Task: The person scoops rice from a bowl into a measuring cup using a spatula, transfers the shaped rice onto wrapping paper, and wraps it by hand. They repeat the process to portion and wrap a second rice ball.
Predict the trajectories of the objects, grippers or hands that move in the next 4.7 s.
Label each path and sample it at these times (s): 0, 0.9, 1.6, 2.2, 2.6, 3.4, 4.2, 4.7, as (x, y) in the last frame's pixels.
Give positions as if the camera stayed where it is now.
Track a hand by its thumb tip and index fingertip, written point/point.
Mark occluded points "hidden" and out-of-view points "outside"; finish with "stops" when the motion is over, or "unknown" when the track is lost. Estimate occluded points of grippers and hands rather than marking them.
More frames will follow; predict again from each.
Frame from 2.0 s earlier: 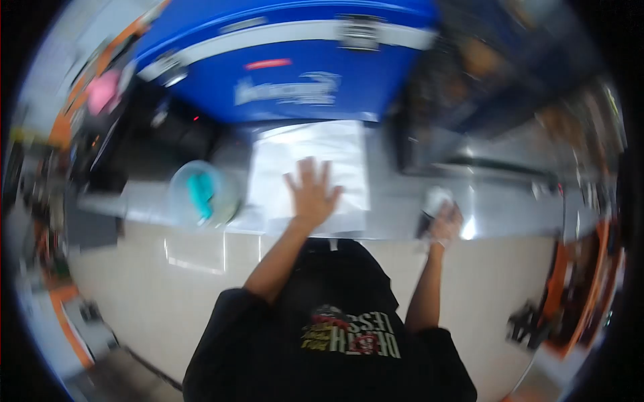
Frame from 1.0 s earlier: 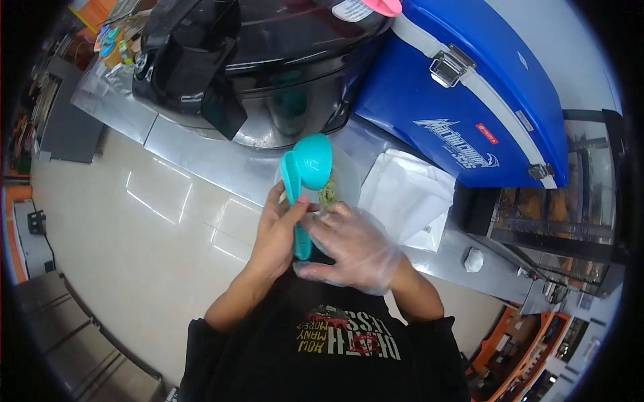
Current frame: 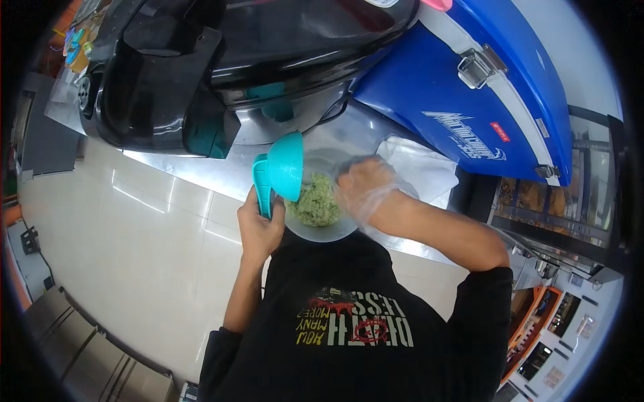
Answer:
teal measuring cup: (281, 172) (274, 179) (305, 203) (312, 211) (307, 214) (279, 183) (286, 187) (278, 192)
white rice spatula: hidden (326, 207) (351, 208) (340, 209) (350, 184) (323, 199) (326, 211) (350, 197)
green rice portion: (315, 202) (313, 210) (339, 190) (319, 196) (319, 208) (293, 176) (297, 178) (289, 184)
left hand: (280, 197)/(277, 191) (281, 204)/(282, 203) (313, 224)/(324, 222) (296, 219)/(310, 244) (285, 220)/(301, 248) (260, 197)/(304, 213) (266, 197)/(293, 217) (261, 207)/(281, 230)
right hand: (356, 197)/(355, 191) (340, 206)/(340, 208) (358, 251)/(365, 240) (373, 239)/(369, 210) (392, 220)/(384, 189) (341, 226)/(339, 212) (344, 210)/(345, 209) (375, 199)/(367, 199)

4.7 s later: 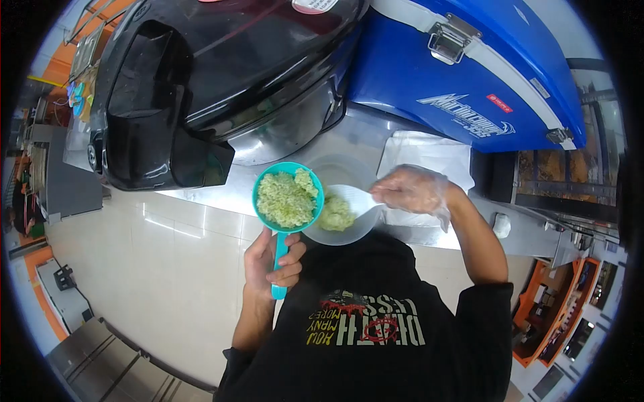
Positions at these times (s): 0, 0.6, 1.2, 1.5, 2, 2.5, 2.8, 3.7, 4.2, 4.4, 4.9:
teal measuring cup: (287, 206) (320, 213) (328, 215) (330, 218) (316, 205) (313, 216) (290, 185) (309, 185) (306, 189) (302, 193) (325, 202)
white rice spatula: (354, 201) (345, 205) (342, 194) (355, 182) (361, 182) (330, 193) (346, 201) (338, 210) (332, 217) (351, 208) (352, 204)
green rice portion: (288, 198) (320, 202) (326, 204) (334, 207) (318, 196) (313, 213) (291, 176) (312, 176) (310, 179) (305, 183) (326, 188)
left hand: (266, 223)/(285, 242) (303, 222)/(317, 246) (311, 224)/(324, 251) (306, 224)/(317, 251) (293, 218)/(311, 244) (290, 221)/(311, 246) (264, 201)/(287, 225) (283, 198)/(301, 217) (282, 201)/(298, 222) (277, 207)/(293, 229) (307, 210)/(322, 232)
right hand: (377, 199)/(372, 200) (381, 260)/(377, 224) (368, 237)/(363, 206) (388, 191)/(374, 176) (387, 226)/(384, 193) (375, 228)/(371, 195) (381, 223)/(373, 210) (361, 205)/(364, 204) (359, 212)/(355, 209) (382, 207)/(373, 202) (388, 257)/(383, 228)

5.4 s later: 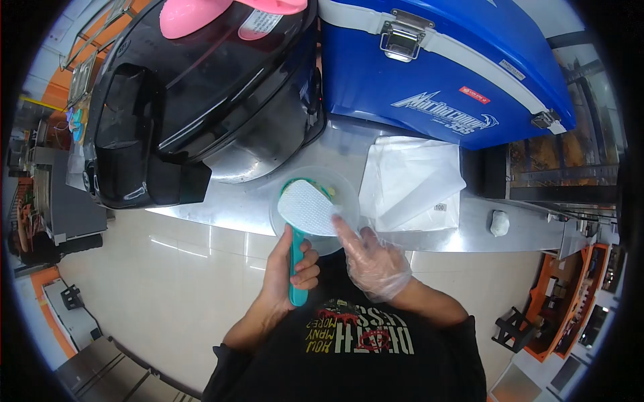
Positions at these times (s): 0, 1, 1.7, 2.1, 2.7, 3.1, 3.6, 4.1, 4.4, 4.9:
teal measuring cup: (304, 219) (306, 224) (281, 214) (285, 214) (282, 213) (267, 218) (312, 218) (276, 250) (257, 290) (170, 291)
white rice spatula: (312, 211) (312, 209) (336, 177) (326, 200) (314, 227) (350, 192) (370, 192) (348, 191) (322, 226) (177, 234)
translucent plastic bowl: (314, 209) (314, 209) (314, 209) (314, 209) (314, 209) (314, 209) (314, 209) (314, 209) (314, 209) (191, 219)
green rice portion: (305, 206) (305, 221) (281, 204) (285, 203) (282, 203) (266, 208) (310, 206) (272, 240) (252, 282) (166, 286)
left hand: (283, 224)/(303, 248) (283, 228)/(302, 253) (259, 230)/(287, 252) (262, 226)/(283, 247) (259, 227)/(281, 247) (247, 236)/(275, 257) (289, 229)/(317, 255) (256, 271)/(295, 292) (245, 308)/(278, 322) (173, 303)/(184, 314)
right hand: (357, 250)/(344, 216) (353, 245)/(339, 214) (374, 208)/(366, 191) (338, 218)/(337, 210) (331, 220)/(336, 215) (387, 204)/(378, 194) (405, 238)/(402, 205) (393, 223)/(380, 202) (354, 203)/(355, 172) (211, 226)/(213, 195)

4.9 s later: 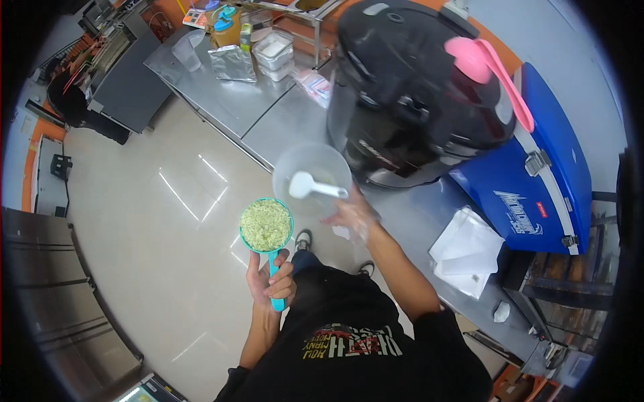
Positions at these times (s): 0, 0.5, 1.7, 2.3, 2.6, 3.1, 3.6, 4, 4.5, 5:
teal measuring cup: (268, 233) (325, 228) (498, 310) (468, 271) (460, 269) (461, 269) (463, 267) (464, 269) (468, 270) (472, 270)
white rice spatula: (313, 186) (297, 120) stops
translucent plastic bowl: (313, 181) (284, 124) stops
green rice portion: (266, 225) (331, 220) (501, 306) hidden hidden hidden hidden hidden hidden hidden
white wrapping paper sheet: (467, 251) (467, 251) (472, 263) (462, 269) (475, 275) (465, 268) (468, 267) (468, 270) stops
left hand: (254, 246)/(274, 264) (313, 224)/(319, 249) (467, 300)/(474, 295) (455, 306)/(460, 299) (470, 288)/(472, 283) (459, 259)/(463, 243) (457, 260)/(461, 243) (457, 259)/(461, 242) (451, 289)/(459, 273) (443, 298)/(451, 288)
right hand: (333, 199)/(343, 175) (371, 222)/(334, 213) (523, 315)/(509, 304) (478, 283)/(487, 265) (465, 285)/(475, 266) (465, 285)/(477, 267) (466, 291)/(479, 268) (467, 287)/(479, 267) (473, 276)/(482, 265) (477, 273)/(486, 265)

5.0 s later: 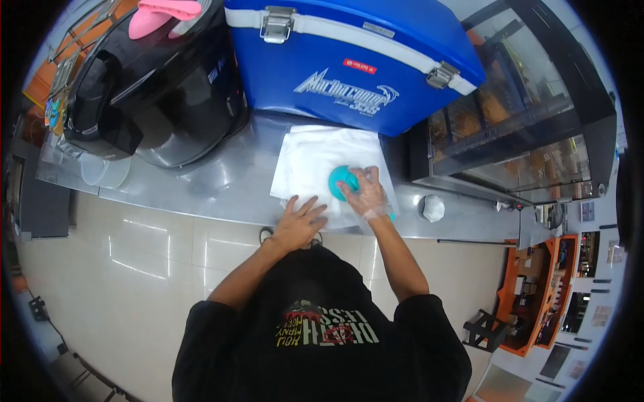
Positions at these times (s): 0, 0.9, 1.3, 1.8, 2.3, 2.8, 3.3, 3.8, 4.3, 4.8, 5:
teal measuring cup: (346, 184) (378, 172) (303, 104) (245, 105) (118, 198) (96, 164) (96, 164) (96, 164) (96, 164) hidden hidden
white wrapping paper sheet: (332, 183) (321, 177) (321, 177) (321, 177) (321, 177) (321, 177) (321, 177) (351, 184) (345, 176) stops
left hand: (320, 232)/(324, 217) (304, 226)/(311, 218) (321, 224)/(332, 213) (315, 223)/(323, 215) (271, 235)/(269, 220) (154, 246)/(151, 237) (282, 239)/(279, 237) (333, 238)/(333, 217) (315, 190)/(312, 191) (310, 177)/(306, 177) (345, 214)/(350, 196)
right hand: (340, 185)/(352, 170) (394, 171)/(388, 166) (332, 91)/(313, 75) (243, 96)/(235, 100) (117, 210)/(107, 186) (127, 204)/(125, 199) (251, 197)/(250, 199) (359, 224)/(358, 202) (377, 197)/(376, 198) (371, 188)/(370, 188) (370, 188)/(370, 187)

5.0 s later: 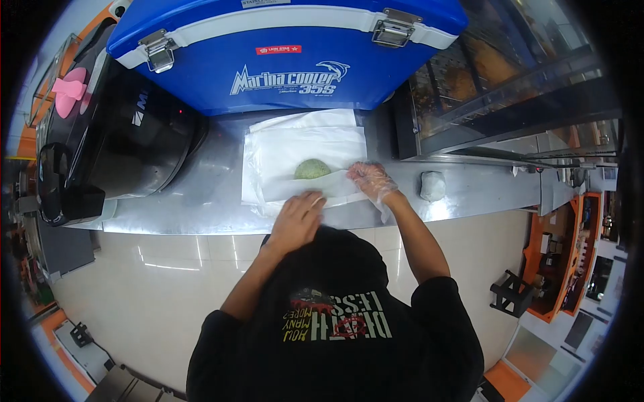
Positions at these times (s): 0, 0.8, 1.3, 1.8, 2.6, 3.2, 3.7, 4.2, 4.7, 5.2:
white wrapping paper sheet: (308, 169) (305, 172) (315, 176) (319, 180) (318, 181) (319, 183) (318, 179) (318, 175) stops
right hand: (349, 176)/(351, 174) (324, 160)/(321, 155) (331, 183)/(323, 177) (332, 189)/(328, 182) (324, 198)/(333, 171) (335, 204)/(337, 182) (339, 188)/(338, 184) (341, 171)/(345, 161) (337, 191)/(336, 183) (336, 191)/(338, 182)

